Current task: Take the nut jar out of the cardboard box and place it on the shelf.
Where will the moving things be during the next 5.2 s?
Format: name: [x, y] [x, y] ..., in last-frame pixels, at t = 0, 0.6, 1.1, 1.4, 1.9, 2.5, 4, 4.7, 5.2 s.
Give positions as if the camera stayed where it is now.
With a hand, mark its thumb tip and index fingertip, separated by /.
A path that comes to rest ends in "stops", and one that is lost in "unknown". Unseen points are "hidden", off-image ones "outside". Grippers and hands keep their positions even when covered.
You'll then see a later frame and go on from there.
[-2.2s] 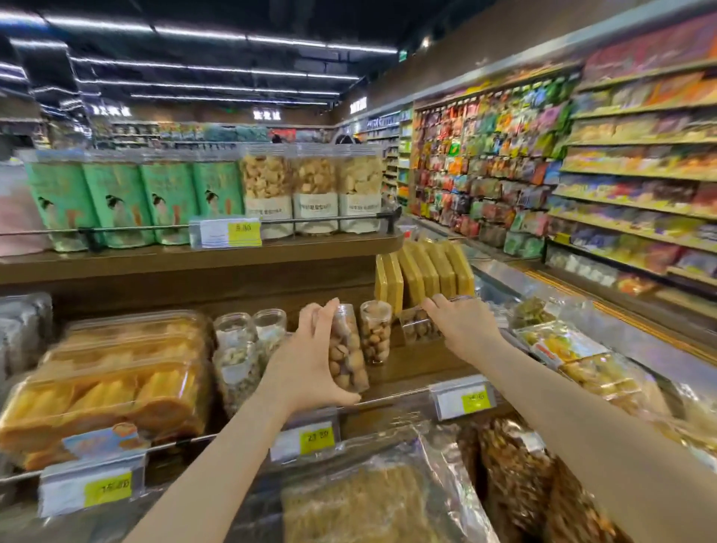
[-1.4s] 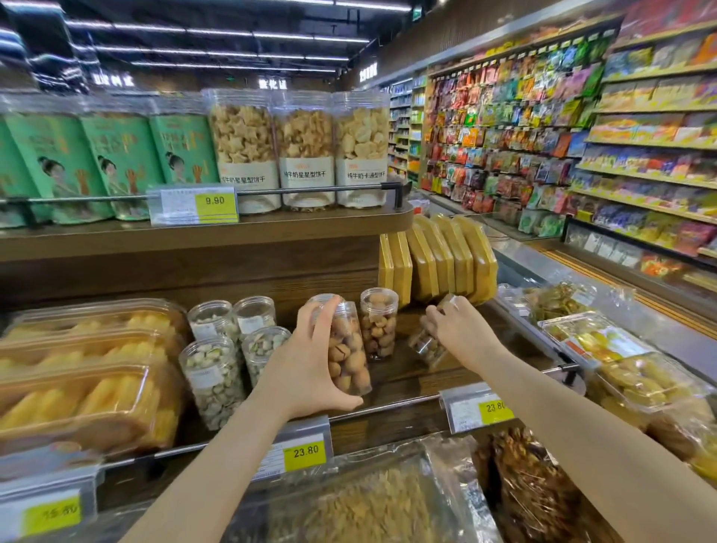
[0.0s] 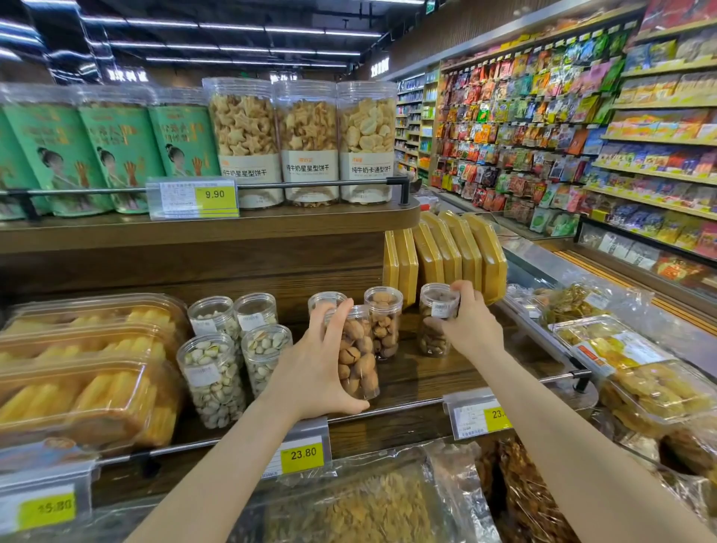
clear jar of round brown nuts: [355, 353] [355, 339] [341, 376] stops
left hand: [372, 402]/[355, 297] [299, 368]/[286, 319] [238, 421]/[227, 394] outside/[202, 527] unknown
right hand: [426, 315]/[453, 285] [342, 365]/[356, 319] [333, 399]/[363, 337] [397, 441]/[403, 404] unknown

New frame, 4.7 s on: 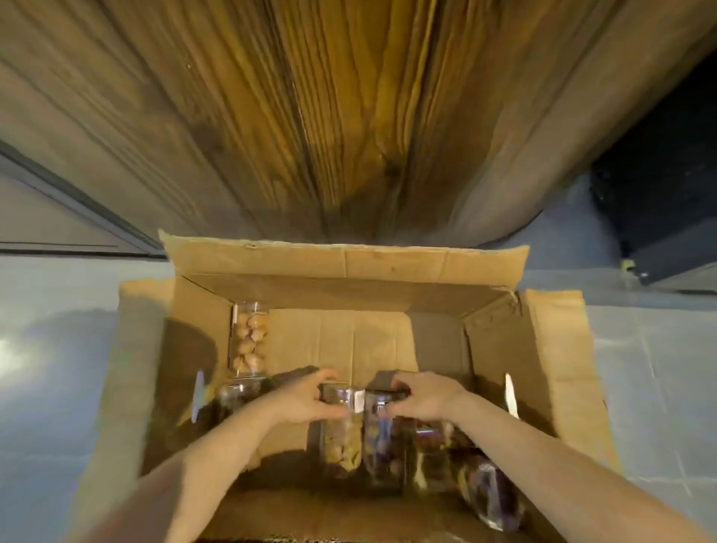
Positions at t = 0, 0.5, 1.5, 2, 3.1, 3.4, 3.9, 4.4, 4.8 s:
clear jar of almonds: [341, 431] [325, 389] hidden hidden hidden hidden hidden hidden hidden
clear jar of dark nuts: [384, 437] [396, 391] hidden hidden hidden hidden hidden hidden hidden
left hand: [353, 411]/[344, 374] [346, 376]/[337, 324] unknown
right hand: [374, 406]/[387, 384] [383, 380]/[396, 340] unknown

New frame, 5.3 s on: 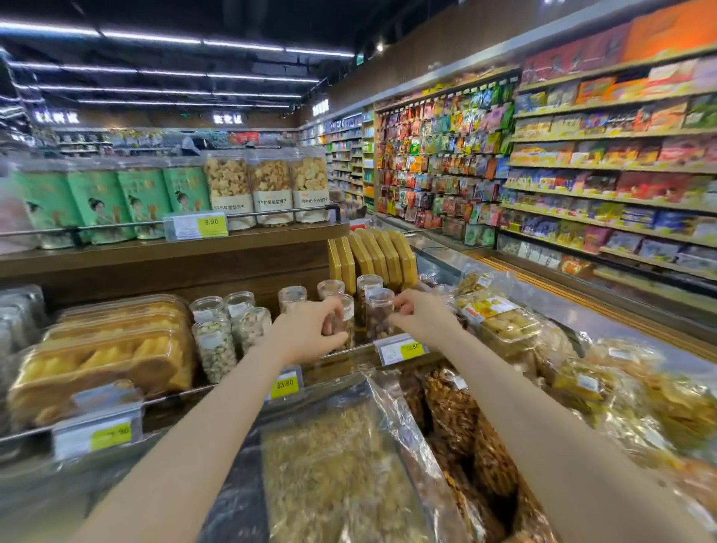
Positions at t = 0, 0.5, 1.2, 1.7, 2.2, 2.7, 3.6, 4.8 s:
left hand: [347, 331]/[343, 319] outside/[376, 528] unknown
right hand: [389, 313]/[390, 302] outside/[446, 511] unknown

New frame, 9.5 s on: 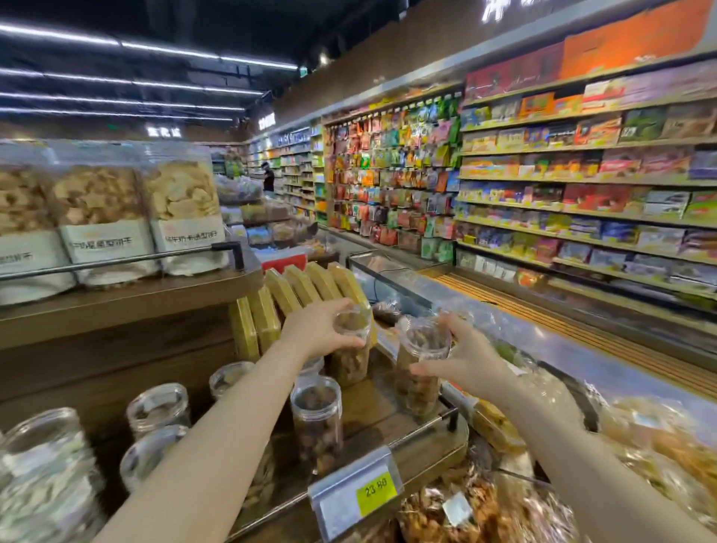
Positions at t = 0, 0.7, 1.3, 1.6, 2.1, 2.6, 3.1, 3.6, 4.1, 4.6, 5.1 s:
clear jar of brown nuts: [420, 366] [388, 370] [381, 359] [378, 361] [381, 379] [381, 379] [381, 379] hidden hidden hidden hidden
labelled clear jar of almonds: [350, 345] [340, 370] [340, 370] [340, 370] [340, 370] [340, 370] [340, 370] hidden hidden hidden hidden
left hand: [368, 336]/[353, 293] [319, 337]/[313, 333] [301, 341]/[300, 335] [278, 337]/[277, 330] outside unknown
right hand: [408, 364]/[429, 319] [378, 369]/[396, 325] [367, 355]/[390, 321] [374, 349]/[402, 297] outside/[483, 453] unknown

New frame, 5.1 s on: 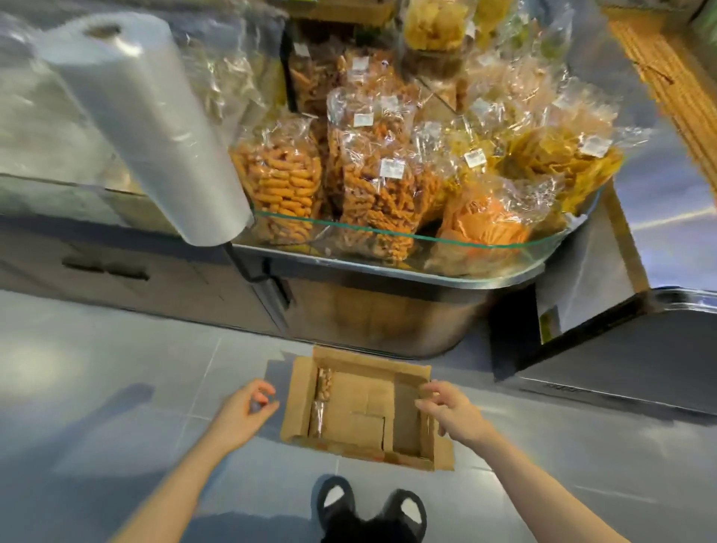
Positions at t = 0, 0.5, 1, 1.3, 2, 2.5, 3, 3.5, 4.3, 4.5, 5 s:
clear jar of golden almonds: [318, 419] [318, 419] [318, 418] [322, 411] [255, 406] [253, 417] [243, 407] [191, 401] outside outside outside
labelled clear jar of round nuts: [324, 384] [324, 384] [324, 384] [324, 384] [324, 384] [320, 384] [325, 380] [295, 359] [10, 368] outside outside
left hand: [274, 409]/[272, 398] [284, 402]/[287, 390] [300, 400]/[295, 390] [301, 399]/[296, 386] [271, 410]/[252, 403] [267, 420]/[249, 415] [260, 408]/[242, 403] [218, 405]/[193, 398] outside outside outside
right hand: [414, 398]/[419, 388] [339, 391]/[342, 386] [312, 410]/[316, 404] [318, 409]/[322, 399] [292, 378]/[292, 370] [312, 380]/[327, 383] [317, 384]/[330, 372] [284, 369]/[294, 340] outside/[29, 334] outside outside

